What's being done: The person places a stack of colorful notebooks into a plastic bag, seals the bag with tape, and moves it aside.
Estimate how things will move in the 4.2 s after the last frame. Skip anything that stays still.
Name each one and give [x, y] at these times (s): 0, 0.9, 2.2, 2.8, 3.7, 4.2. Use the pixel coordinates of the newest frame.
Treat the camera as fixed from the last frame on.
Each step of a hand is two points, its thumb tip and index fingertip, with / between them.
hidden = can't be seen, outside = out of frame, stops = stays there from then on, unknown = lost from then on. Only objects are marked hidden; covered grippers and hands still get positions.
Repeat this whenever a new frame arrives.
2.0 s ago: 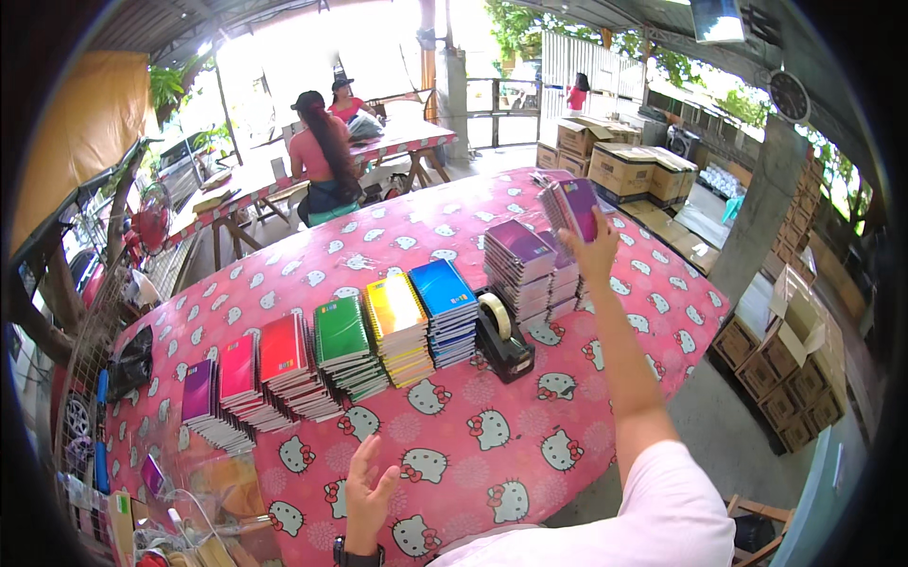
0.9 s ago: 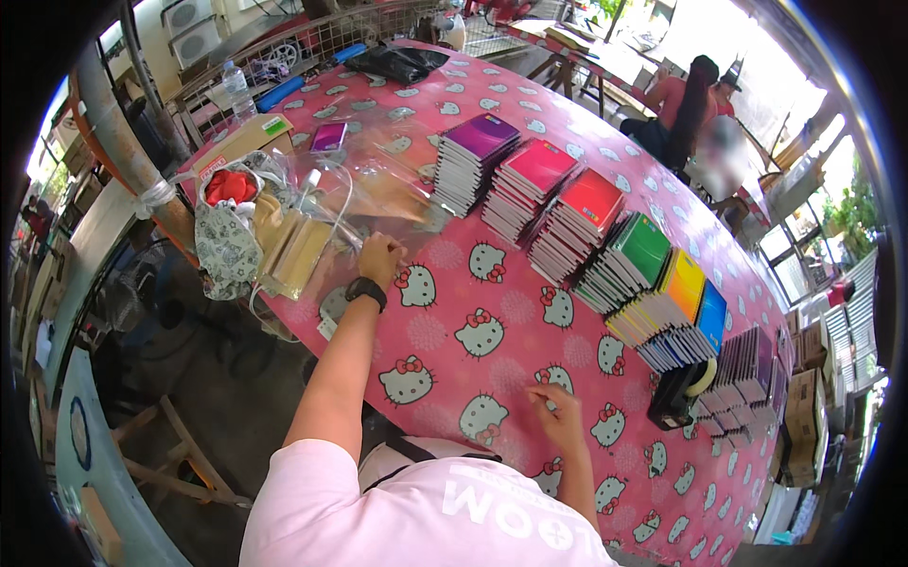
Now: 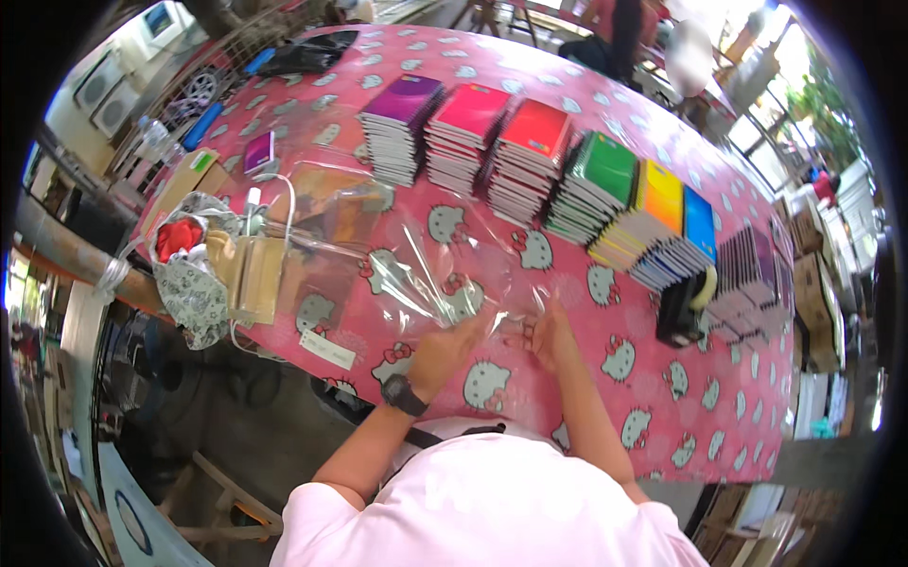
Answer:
clear plastic wrapper: [447, 276] [511, 301] [531, 348] [501, 317] [494, 325] [502, 324]
left hand: [472, 336]/[475, 323] [434, 277]/[427, 296] [454, 314]/[441, 330] [242, 207]/[253, 209] [450, 325]/[439, 286] [415, 104]/[402, 92]
right hand: [548, 292]/[514, 304] [581, 328]/[578, 336] [623, 307]/[616, 313] [649, 349]/[650, 351] [524, 379]/[542, 328] [557, 326]/[557, 310]

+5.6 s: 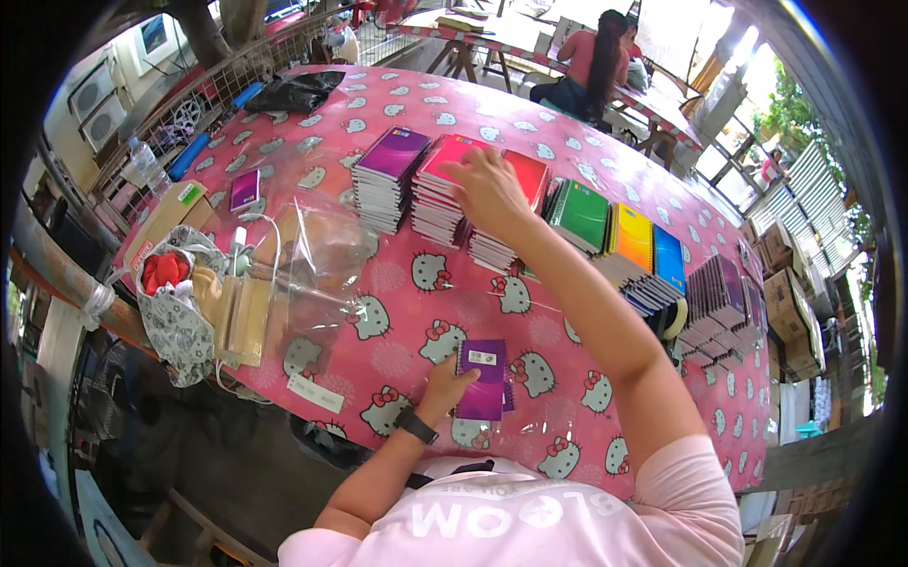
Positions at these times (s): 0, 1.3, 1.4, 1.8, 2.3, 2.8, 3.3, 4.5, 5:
purple spiral notebook: [482, 378] [468, 360] [472, 365] [489, 381] [510, 402] [511, 403] hidden hidden hidden
pink spiral notebook: [448, 159] [486, 393] [485, 385] [480, 383] [478, 381] [480, 380] [459, 377] [458, 387] [454, 347]
red spiral notebook: [526, 176] [526, 176] [526, 176] [523, 174] [519, 174] [517, 162] [507, 371] [494, 381] [458, 364]
green spiral notebook: [582, 214] [582, 214] [582, 214] [582, 214] [582, 214] [582, 214] [582, 214] [597, 208] [491, 374]
left hand: [477, 373]/[475, 358] [480, 373]/[473, 369] [487, 379]/[481, 364] [478, 371]/[474, 365] [472, 367]/[469, 364] [475, 365]/[472, 361] [464, 351]/[465, 354] [472, 363]/[466, 354] [477, 376]/[457, 346]
right hand: [455, 190]/[446, 167] [487, 354]/[483, 346] [481, 311]/[476, 299] [505, 203]/[488, 183] [509, 193]/[538, 183] [519, 169]/[544, 156] [472, 403]/[483, 360] [621, 206]/[622, 193] [529, 284]/[536, 238]

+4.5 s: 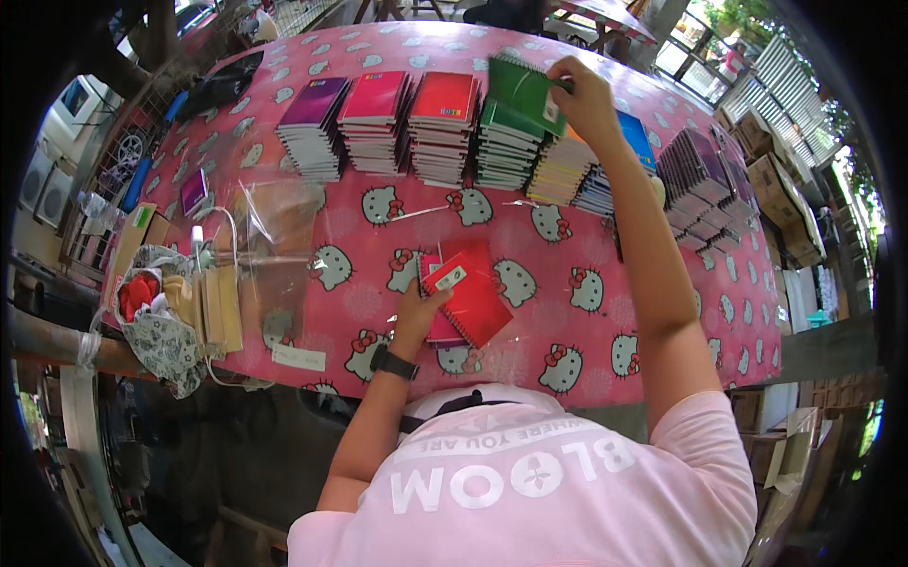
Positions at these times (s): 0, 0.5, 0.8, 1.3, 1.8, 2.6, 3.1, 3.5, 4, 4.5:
pink spiral notebook: [438, 315] [423, 273] [440, 329] hidden hidden hidden hidden hidden hidden hidden
red spiral notebook: [470, 298] [426, 289] [434, 285] [432, 281] hidden hidden hidden hidden hidden hidden
green spiral notebook: [525, 92] [465, 292] [474, 288] [449, 277] hidden hidden hidden hidden hidden hidden
yellow spiral notebook: [572, 130] [572, 130] [585, 122] [486, 294] [494, 307] [479, 281] [494, 278] hidden hidden hidden
blue spiral notebook: [636, 139] [636, 139] [636, 139] [636, 139] [636, 139] [617, 125] [604, 169] [468, 284] [471, 297] [471, 301]
left hand: [444, 285]/[437, 278] [451, 297]/[425, 272] [454, 289]/[437, 274] [457, 284]/[427, 268] [476, 318]/[454, 249] [456, 250]/[464, 242] [485, 258]/[484, 244] [465, 277]/[457, 252] [470, 307]/[441, 261] [472, 305]/[445, 263]
right hand: [554, 86]/[552, 73] [475, 187]/[470, 139] [606, 136]/[603, 127] [487, 267]/[488, 233] [501, 317]/[499, 255] [601, 147]/[597, 140] [602, 155]/[593, 138] [444, 250]/[478, 204] [466, 305]/[478, 249] [472, 296]/[480, 249]

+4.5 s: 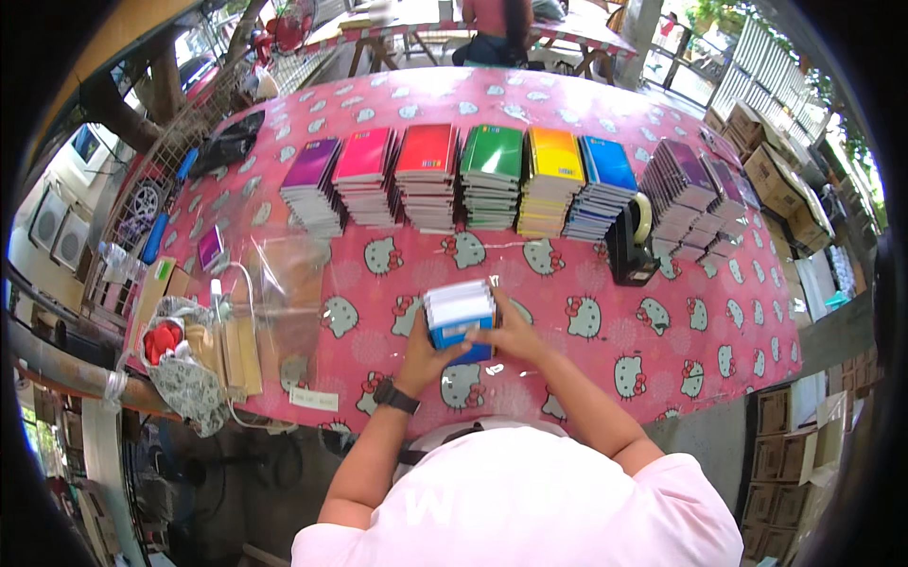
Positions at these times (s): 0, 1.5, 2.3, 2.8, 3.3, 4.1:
blue spiral notebook: [464, 340] [459, 306] [458, 318] stops
left hand: [469, 343]/[443, 306] [474, 325]/[433, 292] [461, 339]/[443, 308] [464, 323]/[439, 310] [396, 327]/[372, 312] [421, 306]/[417, 298]
right hand: [469, 335]/[474, 290] [476, 364]/[475, 351] [478, 331]/[486, 308] [480, 336]/[479, 295] [472, 337]/[469, 297] [456, 311]/[467, 315]

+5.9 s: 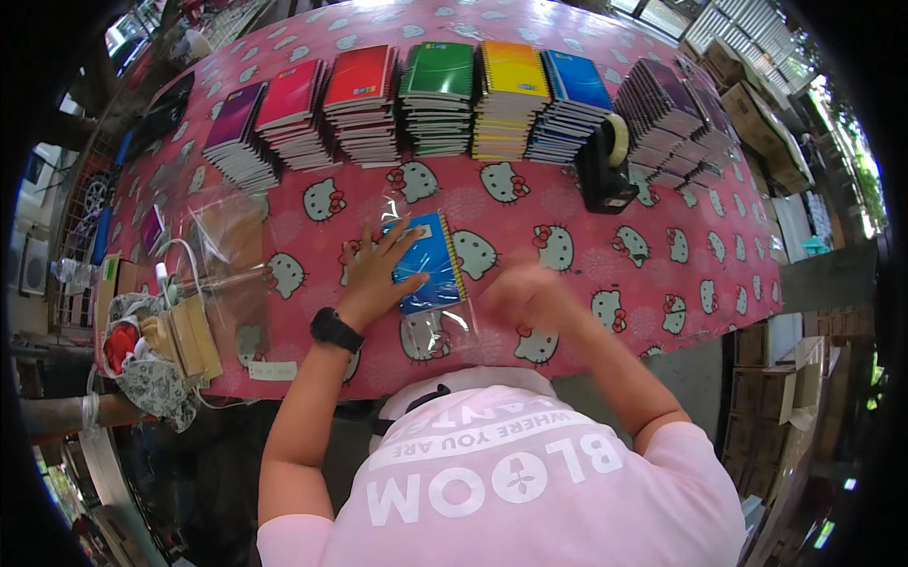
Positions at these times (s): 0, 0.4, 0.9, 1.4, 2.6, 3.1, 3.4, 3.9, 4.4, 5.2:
clear plastic wrapper: [426, 276] [427, 271] [431, 274] [431, 276] [425, 257] [427, 248] [426, 254] stops
left hand: [424, 283]/[417, 233] [426, 280]/[418, 228] [428, 281]/[418, 227] [405, 288]/[373, 244] [419, 320]/[412, 281] [413, 319]/[431, 270] [420, 320]/[433, 273] [425, 322]/[440, 266] [417, 327]/[440, 267] [437, 295]/[409, 229]
right hand: [504, 306]/[498, 304] [634, 165]/[640, 162] [477, 225]/[484, 217] [481, 283]/[480, 251] [473, 309]/[442, 282] [510, 188]/[496, 182] [640, 173]/[645, 179] [609, 210]/[605, 213] [435, 256]/[465, 232] [435, 246]/[427, 228]

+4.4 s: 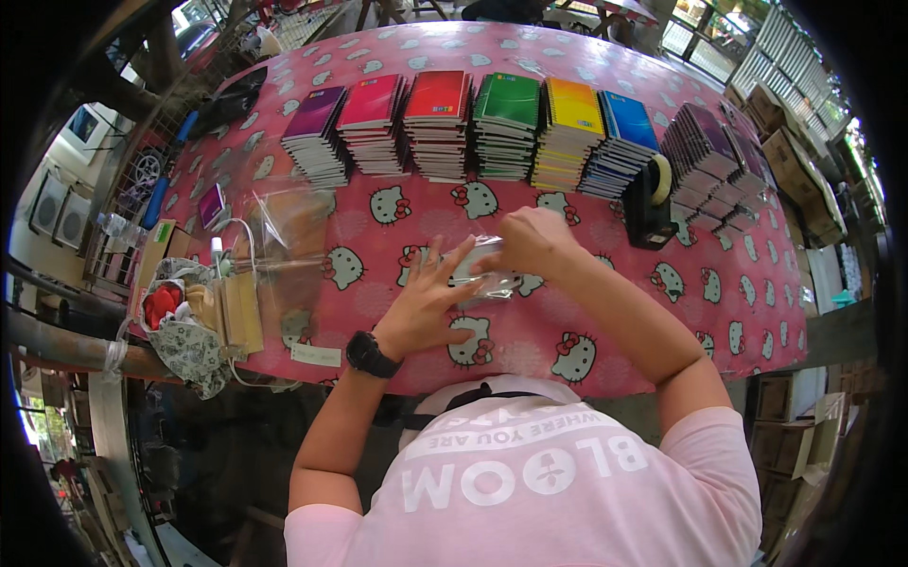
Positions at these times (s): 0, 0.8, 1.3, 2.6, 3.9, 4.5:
clear plastic wrapper: [480, 266] [482, 269] [478, 275] [479, 276] [539, 278] [477, 296]
left hand: [463, 333]/[492, 280] [486, 305]/[467, 242] [469, 282]/[463, 254] [505, 331]/[498, 271] [500, 312]/[481, 240] [443, 312]/[417, 247]
right hand: [488, 269]/[516, 251] [490, 259]/[484, 242] [475, 291]/[491, 264] [640, 255]/[639, 261] [543, 323]/[536, 275] [514, 327]/[520, 249]

